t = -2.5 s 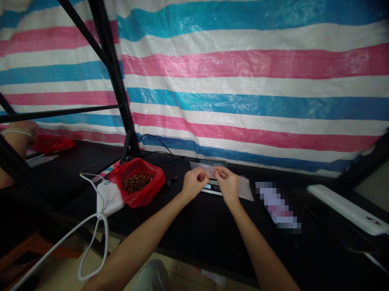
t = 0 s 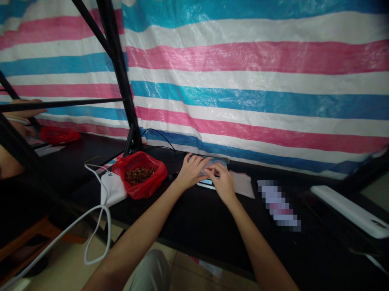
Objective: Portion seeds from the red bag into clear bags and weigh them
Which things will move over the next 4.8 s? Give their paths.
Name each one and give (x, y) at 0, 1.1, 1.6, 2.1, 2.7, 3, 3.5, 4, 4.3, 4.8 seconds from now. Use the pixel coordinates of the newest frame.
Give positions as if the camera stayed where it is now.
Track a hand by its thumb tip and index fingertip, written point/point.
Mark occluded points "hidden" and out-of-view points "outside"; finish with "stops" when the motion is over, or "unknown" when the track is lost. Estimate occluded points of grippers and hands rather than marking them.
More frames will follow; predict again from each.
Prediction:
clear plastic zip bag: (208, 166) (207, 168) (209, 165) (210, 165) (210, 167) (210, 166) (210, 166) (215, 169) (211, 167) (211, 167)
small clear plastic cup: hidden hidden (220, 166) (222, 163) (214, 158) (211, 160) (224, 165) (239, 170) (223, 170) (143, 167)
left hand: (210, 175)/(210, 159) (211, 175)/(209, 161) (209, 170)/(206, 159) (209, 170)/(203, 158) (212, 172)/(207, 161) (212, 172)/(206, 161) (209, 167)/(205, 159) (223, 167)/(216, 149) (161, 174)/(165, 168) (136, 201)/(129, 192)
right hand: (208, 169)/(208, 169) (209, 168)/(209, 167) (216, 168)/(221, 160) (218, 166)/(224, 159) (212, 163)/(208, 154) (211, 163)/(207, 157) (214, 158)/(203, 150) (233, 170)/(241, 162) (213, 172)/(219, 163) (147, 168)/(143, 162)

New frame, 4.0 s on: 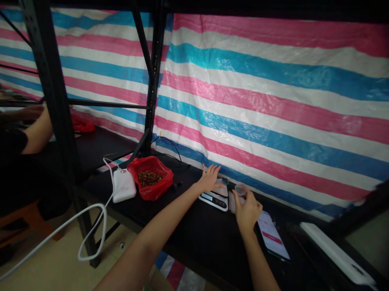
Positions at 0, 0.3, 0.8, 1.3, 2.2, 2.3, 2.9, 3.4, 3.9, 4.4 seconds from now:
small clear plastic cup: (241, 192) (226, 189) (156, 170) (155, 173) (154, 176) (154, 176) (187, 173) (237, 184) (231, 182) (231, 178)
left hand: (226, 186)/(222, 168) (178, 180)/(180, 176) (143, 201)/(138, 191) unknown
right hand: (236, 191)/(243, 184) (218, 188)/(223, 181) (159, 172)/(157, 166) (160, 172)/(159, 173) (154, 184)/(150, 176) (152, 184)/(150, 175) (185, 178)/(187, 170) (232, 184)/(236, 179) (230, 183)/(232, 177) (231, 181)/(234, 175)

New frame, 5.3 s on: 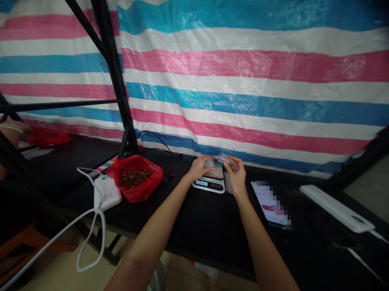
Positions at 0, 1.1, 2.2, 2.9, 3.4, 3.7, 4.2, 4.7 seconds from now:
clear plastic zip bag: (212, 168) (199, 171) (199, 171) (199, 171) (199, 171) (209, 168) stops
small clear plastic cup: (225, 159) (144, 168) (133, 176) (142, 173) (204, 162) (220, 159) stops
left hand: (215, 169)/(213, 158) (125, 209)/(123, 198) (128, 188)/(125, 180) (129, 190)/(118, 182) (174, 197)/(173, 182) (208, 172)/(207, 157) (214, 171)/(213, 160) (213, 165)/(213, 157)
right hand: (225, 163)/(229, 158) (148, 170)/(142, 164) (141, 180)/(132, 177) (141, 178)/(141, 168) (203, 164)/(205, 156) (218, 161)/(223, 155) (219, 161)/(223, 157) (219, 160)/(220, 153)

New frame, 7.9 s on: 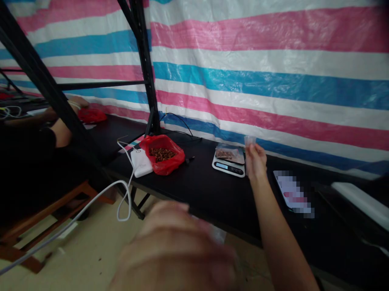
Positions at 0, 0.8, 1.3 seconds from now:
small clear plastic cup: (250, 142) (170, 149) (166, 154)
left hand: (152, 211)/(169, 231) (160, 172)/(155, 160) (164, 169)/(158, 158)
right hand: (251, 145)/(255, 146) (174, 149)/(163, 146) (172, 156)/(163, 156)

